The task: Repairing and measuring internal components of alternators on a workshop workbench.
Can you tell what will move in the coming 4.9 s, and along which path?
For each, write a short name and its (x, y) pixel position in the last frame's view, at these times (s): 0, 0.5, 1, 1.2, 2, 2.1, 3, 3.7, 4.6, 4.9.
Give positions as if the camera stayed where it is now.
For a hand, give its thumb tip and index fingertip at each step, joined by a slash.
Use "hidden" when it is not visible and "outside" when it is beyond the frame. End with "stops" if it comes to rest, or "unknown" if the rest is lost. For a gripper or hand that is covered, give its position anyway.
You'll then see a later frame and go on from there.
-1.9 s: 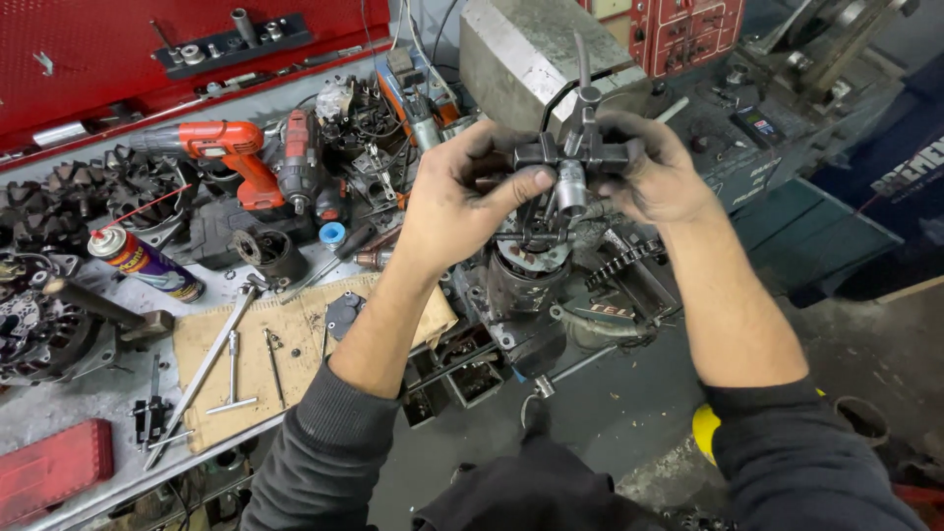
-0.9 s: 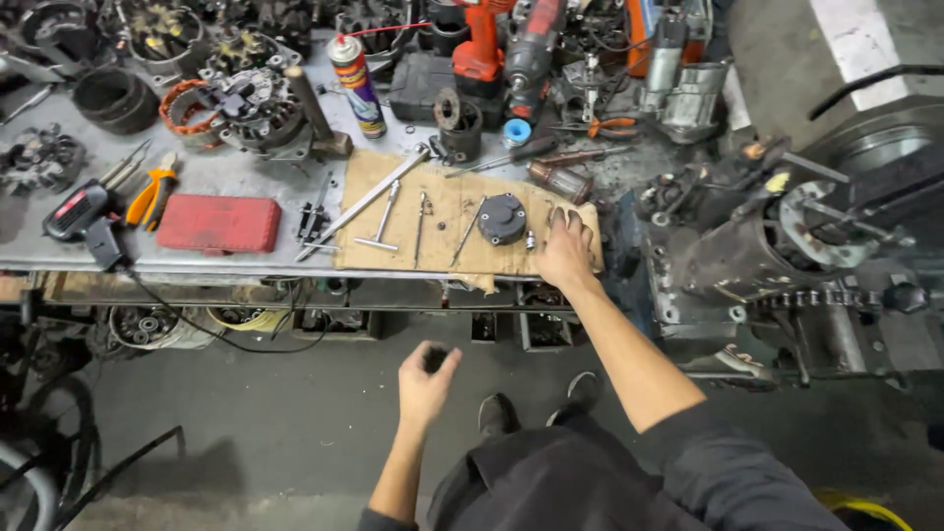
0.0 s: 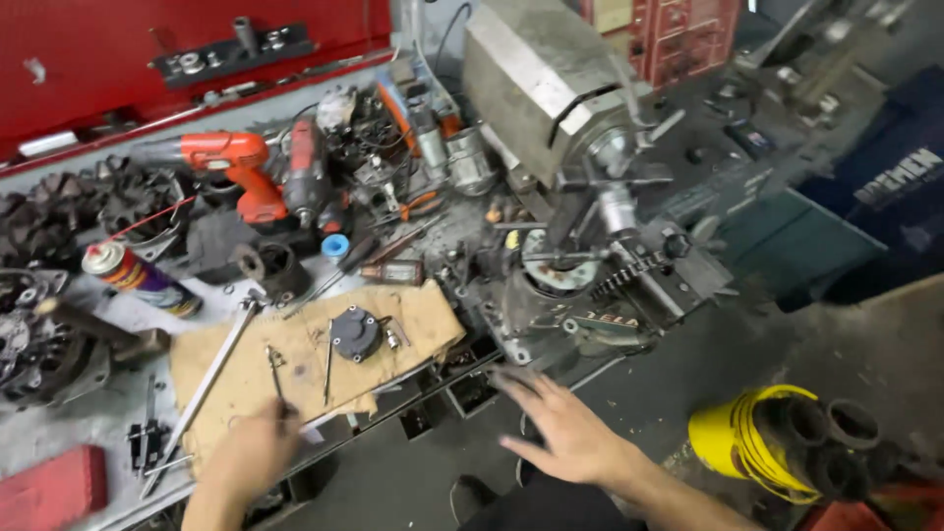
silver T-handle socket wrench: (443, 361) (641, 324) (716, 222) (657, 225) (715, 202) (722, 215) (678, 205) (656, 214) (532, 348) (458, 285)
black bearing puller with sliding handle: (608, 192) (608, 192) (577, 184) (577, 181) (591, 179) (594, 177) (589, 184) (587, 190) (614, 186) (614, 186)
left hand: (293, 423)/(286, 424) (502, 338)/(477, 291) (583, 239)/(550, 211) (582, 237)/(548, 210) (587, 237)/(553, 202) (585, 237)/(548, 206) (580, 242)/(542, 214) (577, 242)/(541, 217) (485, 276)/(472, 236) (493, 318)/(489, 280)
right hand: (507, 442)/(496, 376) (691, 384)/(681, 360) (723, 263)/(680, 283) (687, 257)/(655, 283) (713, 248)/(691, 264) (736, 244)/(700, 262) (678, 249)/(661, 282) (648, 260)/(640, 290) (573, 385)/(565, 384) (489, 337)/(490, 310)

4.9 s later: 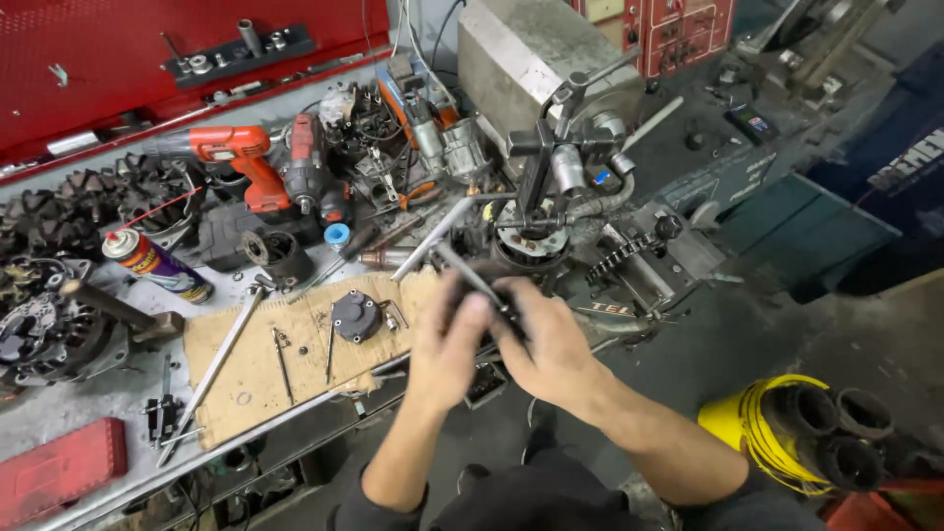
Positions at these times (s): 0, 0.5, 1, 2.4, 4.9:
silver T-handle socket wrench: (465, 273) (363, 212) (465, 198) (359, 191) (264, 369)
black bearing puller with sliding handle: (561, 156) (570, 168) (563, 161) (553, 163) (678, 145)
left hand: (488, 301)/(487, 265) (370, 228)/(408, 224) (462, 225)/(485, 229) (375, 208)/(410, 218) (277, 371)/(259, 375)
right hand: (485, 320)/(487, 294) (528, 227)/(554, 197) (524, 220)/(551, 202) (527, 232)/(566, 194) unknown

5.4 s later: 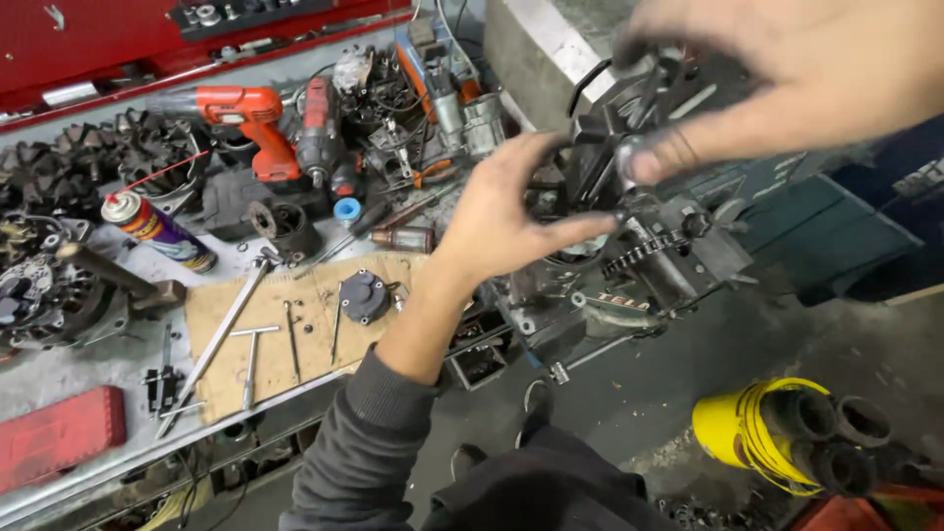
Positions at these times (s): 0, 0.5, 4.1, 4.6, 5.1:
black bearing puller with sliding handle: (617, 140) (600, 142) (601, 115) (607, 118) (606, 127)
left hand: (599, 228)/(570, 147) (575, 202)/(576, 161) (593, 180)/(571, 164) (594, 182)/(572, 160) (571, 191)/(576, 159)
right hand: (659, 169)/(642, 60) (673, 148)/(692, 92) unknown

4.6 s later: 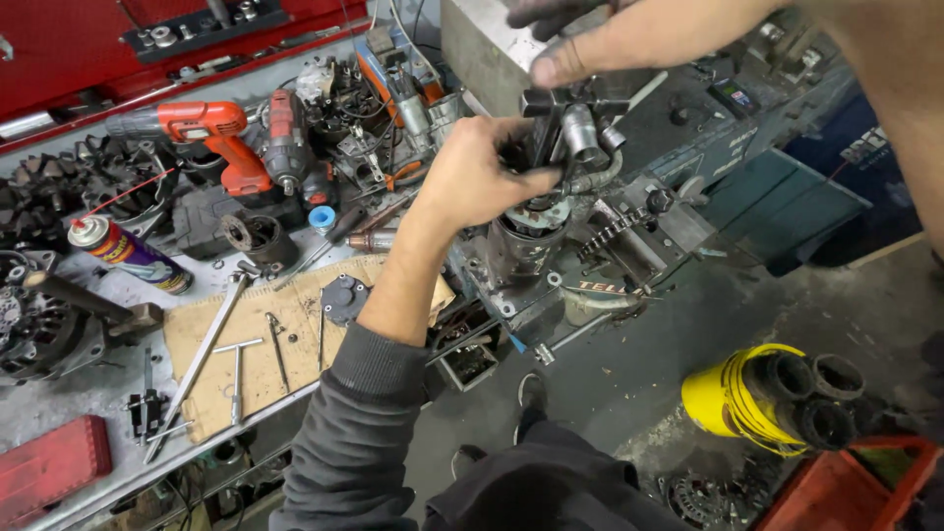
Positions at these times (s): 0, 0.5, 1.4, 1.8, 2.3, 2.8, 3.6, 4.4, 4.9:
black bearing puller with sliding handle: (569, 121) (569, 130) (560, 124) (570, 125) (560, 134) (548, 143) (577, 148) (568, 142) (574, 135)
left hand: (557, 180)/(536, 162) (537, 191)/(539, 160) (526, 188)/(526, 165) (562, 194)/(551, 162) (560, 179)/(546, 145) (548, 190)/(539, 154) (562, 200)/(539, 162) (567, 202)/(538, 163) (570, 199)/(529, 156)

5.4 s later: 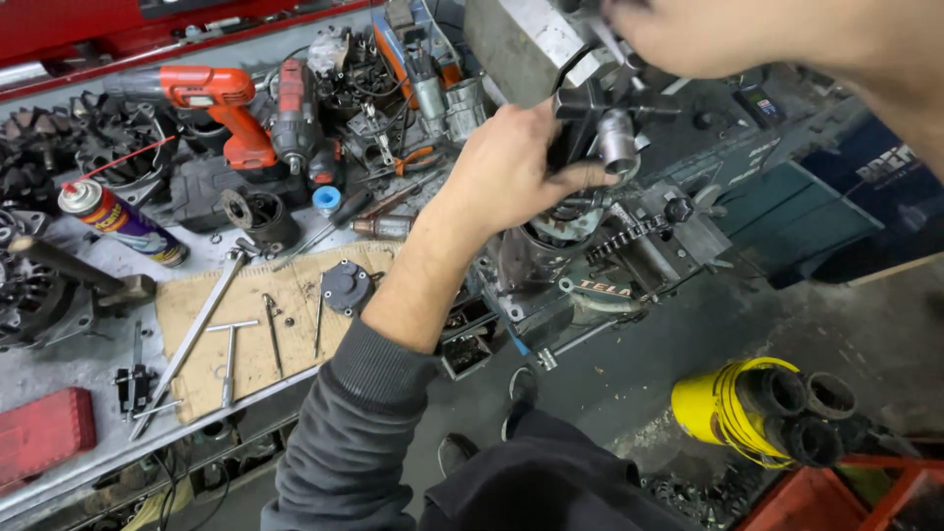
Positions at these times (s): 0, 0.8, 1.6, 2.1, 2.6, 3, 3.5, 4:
black bearing puller with sliding handle: (608, 124) (606, 114) (572, 143) stops
left hand: (609, 183)/(561, 141) (608, 175)/(563, 130) (333, 375)/(319, 333) (223, 382)/(211, 393) (134, 418)/(124, 427) (216, 352)/(208, 353) (191, 416)/(168, 419) (161, 399)/(151, 404)
right hand: (610, 5)/(610, 26) (639, 57)/(654, 74) (718, 391)/(675, 365) (581, 409)/(569, 398) (588, 417)/(580, 406) (604, 424)/(598, 412) (564, 427)/(558, 423) (568, 432)/(563, 421)

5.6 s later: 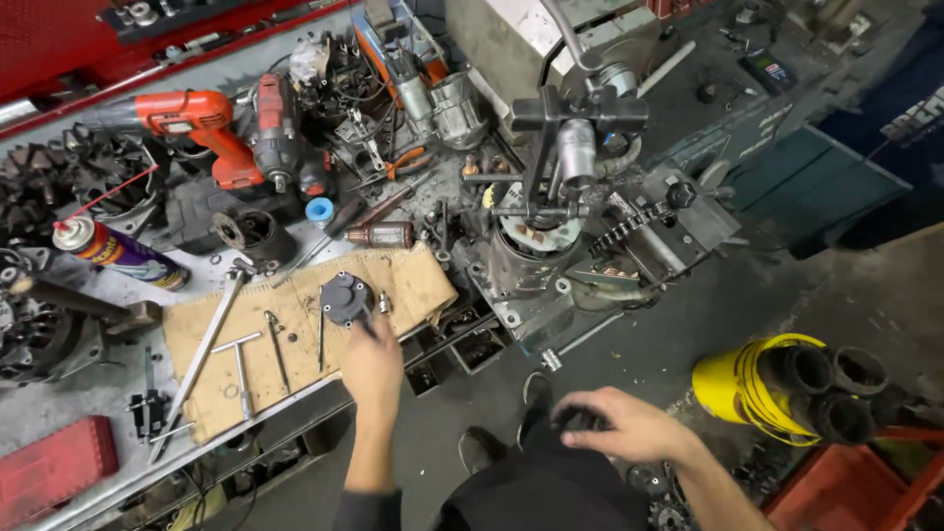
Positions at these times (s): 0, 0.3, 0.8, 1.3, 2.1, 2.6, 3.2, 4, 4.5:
black bearing puller with sliding handle: (572, 133) (572, 133) (555, 169) (546, 151) (546, 151) (545, 140) (546, 136) (542, 138) (546, 152)
small dark T-handle wrench: (366, 322) (374, 346) (412, 114) (416, 256) (568, 309) (617, 188) (591, 190) (588, 245) (586, 205)
left hand: (380, 324)/(376, 333) (368, 357)/(386, 382) (535, 204)/(469, 134) (457, 298)/(466, 302) (577, 329)/(536, 366) (537, 207)/(506, 155) (539, 202)/(507, 169) (521, 191)/(499, 136) (553, 209)/(532, 152)
right hand: (569, 440)/(559, 424) (636, 279)/(637, 260) (502, 133)/(456, 98) (625, 227)/(642, 174) (605, 323)/(586, 289) (591, 217)/(601, 187) (572, 215)/(572, 190) (586, 240)/(580, 225) (597, 215)/(598, 197)

